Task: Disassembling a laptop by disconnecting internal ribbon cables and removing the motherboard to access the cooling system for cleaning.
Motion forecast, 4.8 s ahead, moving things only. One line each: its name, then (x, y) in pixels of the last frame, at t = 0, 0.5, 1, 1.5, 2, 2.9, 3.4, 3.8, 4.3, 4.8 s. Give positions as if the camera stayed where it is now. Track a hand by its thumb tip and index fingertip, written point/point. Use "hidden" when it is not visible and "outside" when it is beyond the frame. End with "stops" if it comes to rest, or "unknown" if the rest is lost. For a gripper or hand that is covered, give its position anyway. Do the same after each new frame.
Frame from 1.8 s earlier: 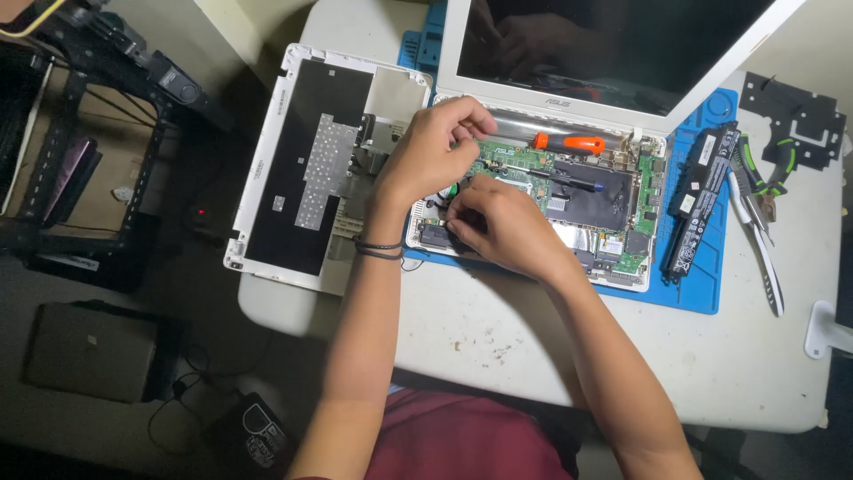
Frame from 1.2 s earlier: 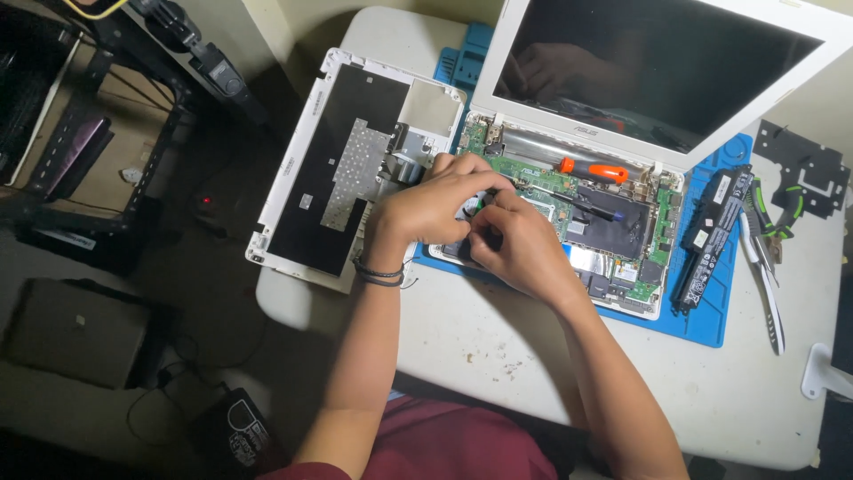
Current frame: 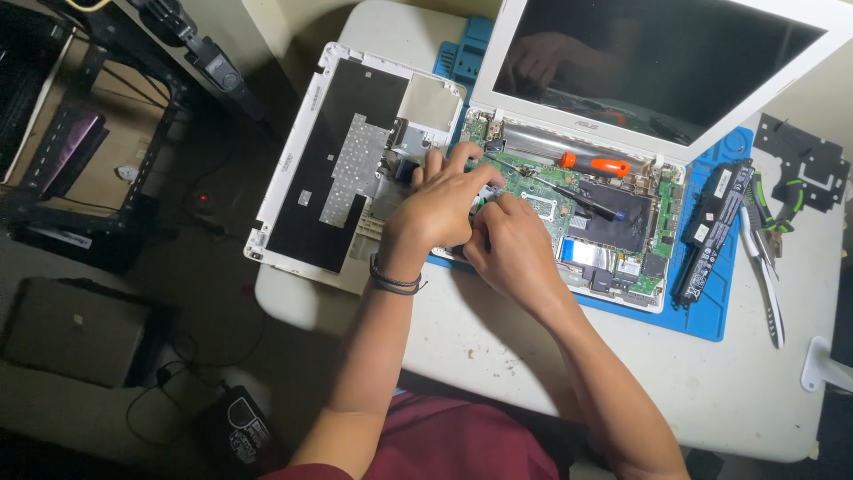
left hand: (452, 220)/(496, 193) (460, 226)/(493, 192) (464, 229)/(492, 192) (452, 225)/(492, 192) (457, 227)/(493, 192) (471, 234)/(494, 192) (466, 231)/(495, 191) stops
right hand: (477, 236)/(484, 235) (481, 238)/(485, 234) (478, 238)/(481, 231) (477, 240)/(484, 237) (482, 240)/(486, 236) (480, 236)/(476, 236) (485, 239)/(481, 236) (507, 212)/(509, 198) (555, 221)/(555, 218) (567, 238)/(573, 237)

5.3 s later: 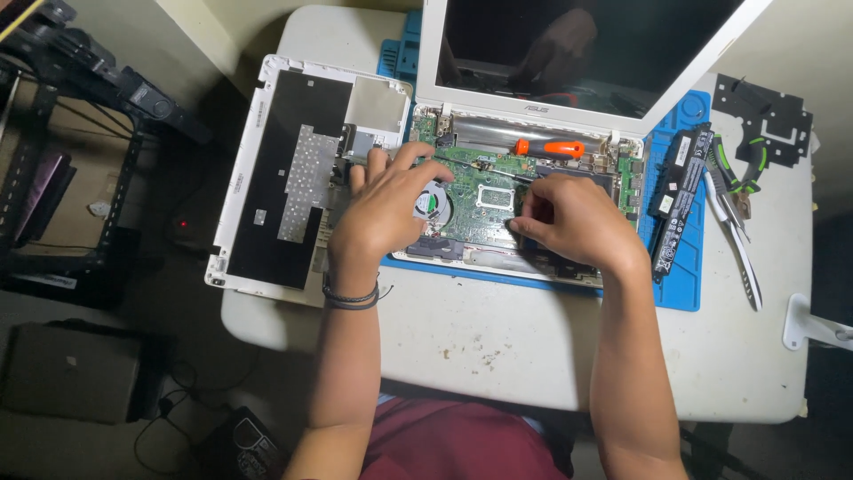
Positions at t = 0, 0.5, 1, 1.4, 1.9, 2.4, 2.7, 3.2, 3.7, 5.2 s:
black precision screwdriver with blue cap: (522, 179) (522, 179) (522, 179) (559, 185) (551, 181) (544, 155) (542, 164) (561, 181) (568, 187) (572, 180)
left hand: (418, 228)/(444, 186) (422, 226)/(444, 183) (447, 205)/(451, 190) (470, 213)/(464, 200) (494, 182)/(481, 151) (486, 169)/(492, 168) (479, 183)/(496, 165) (514, 241)/(527, 175) (520, 246)/(540, 178) (520, 240)/(537, 178)
right hand: (515, 224)/(525, 224) (537, 191)/(541, 187) (556, 188)/(550, 173) (570, 197)/(563, 185) (568, 186)/(559, 178) (558, 216)/(558, 205) (550, 234)/(533, 229) (546, 239)/(533, 228) (546, 243)/(532, 230) (541, 234)/(552, 235)

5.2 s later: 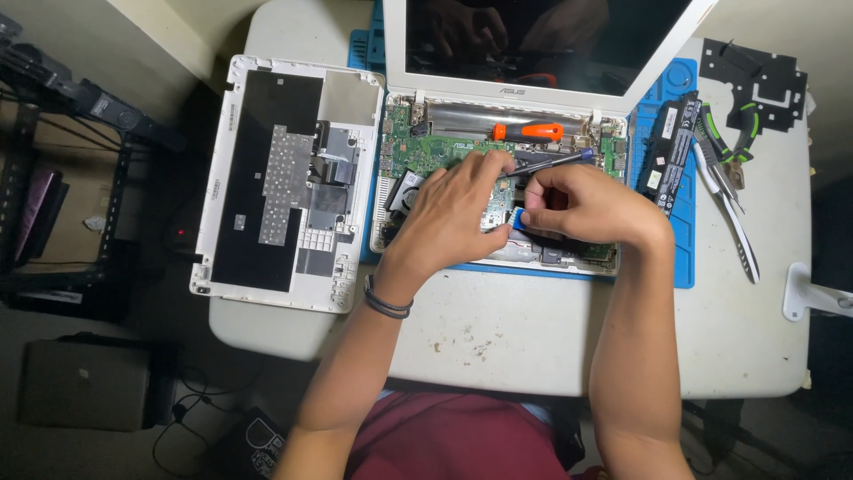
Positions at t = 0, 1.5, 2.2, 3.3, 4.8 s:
right hand: (523, 220)/(536, 221) (512, 214)/(521, 215) stops

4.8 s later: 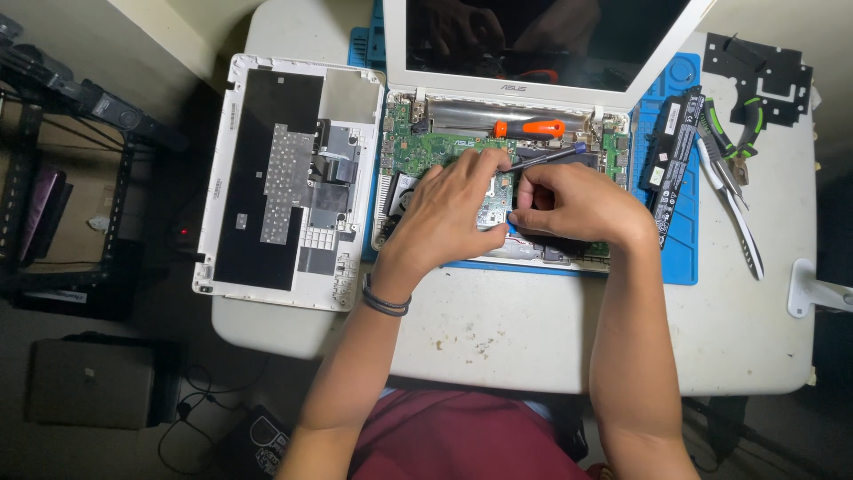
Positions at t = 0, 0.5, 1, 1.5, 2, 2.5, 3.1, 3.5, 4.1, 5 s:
black precision screwdriver with blue cap: (534, 160) (539, 144) (506, 135) (492, 129) (493, 131) (492, 125) (490, 118) (490, 117) (491, 119) (487, 114)
left hand: (498, 227)/(510, 161) (486, 200)/(506, 149) (471, 195)/(479, 140) (465, 189)/(463, 138) (466, 191)/(464, 138) (464, 183)/(462, 138) (454, 176)/(458, 137) (452, 174)/(457, 134) (443, 168)/(454, 145) (440, 163)/(450, 143)
right hand: (516, 222)/(524, 214) (522, 196)/(528, 193) (524, 168)/(524, 176) (514, 165)/(513, 153) (523, 155)/(523, 158) (545, 134)/(550, 111) (512, 156)/(513, 138) (504, 158)/(508, 136) (505, 156)/(515, 139) (540, 153)/(518, 142)

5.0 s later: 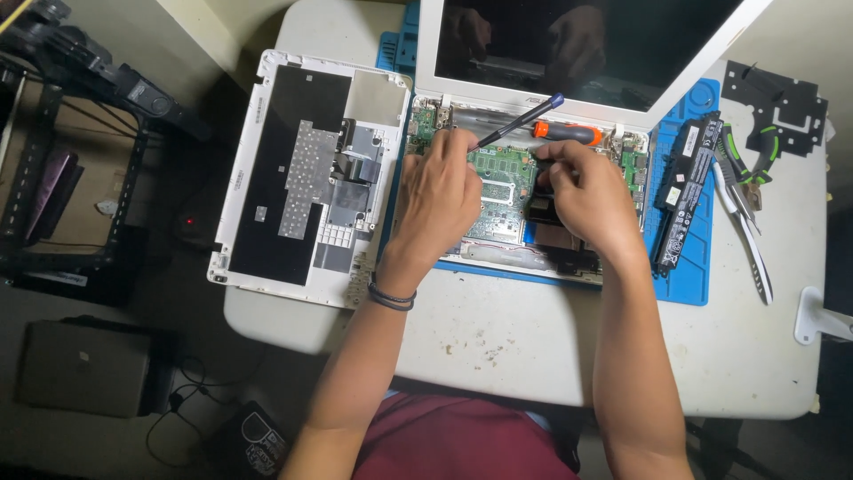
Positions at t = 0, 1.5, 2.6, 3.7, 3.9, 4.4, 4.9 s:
black precision screwdriver with blue cap: (513, 124) (508, 127) (494, 106) (539, 157) (536, 159) (532, 169) (517, 162)
left hand: (463, 169)/(474, 150) (459, 174)/(471, 154) (437, 150)/(455, 149) (501, 201)/(511, 201) (498, 203)/(511, 201) (500, 208)/(518, 203) (505, 182)/(520, 212)
right hand: (561, 166)/(540, 154) (531, 175)/(538, 155) (532, 170)/(537, 148) (546, 154)/(531, 154) (542, 156)/(526, 157) (539, 166)/(522, 168) (518, 182)/(529, 116)

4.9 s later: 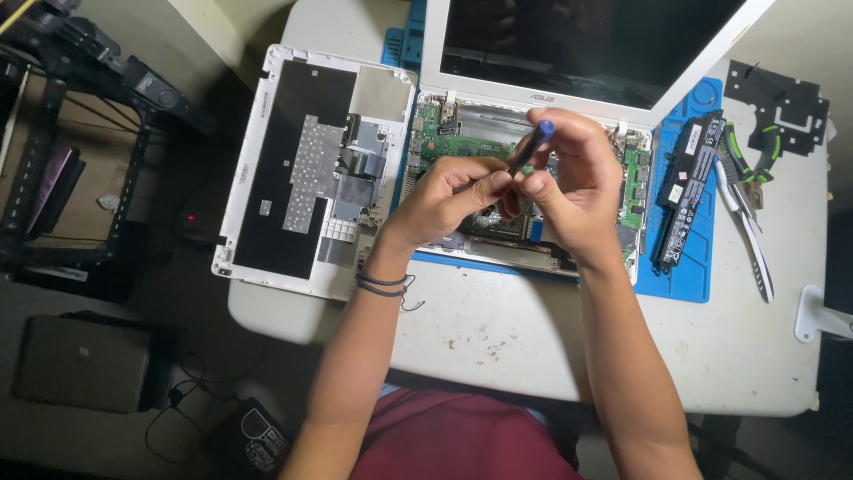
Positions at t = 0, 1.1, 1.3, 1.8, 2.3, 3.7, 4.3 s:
black precision screwdriver with blue cap: (522, 157) (485, 180) (485, 170) (498, 169) (495, 166) (512, 151) (508, 151)
left hand: (510, 177)/(524, 207) (488, 204)/(478, 204) (495, 199)/(470, 195) (498, 190)/(489, 184) (504, 196)/(481, 184) (507, 199)/(506, 178) (505, 186)/(501, 176)
right hand: (523, 176)/(535, 112) (488, 171)/(475, 155) (495, 160)/(474, 130) (504, 161)/(497, 142) (507, 170)/(497, 129) (506, 156)/(518, 99) (520, 143)/(518, 87)

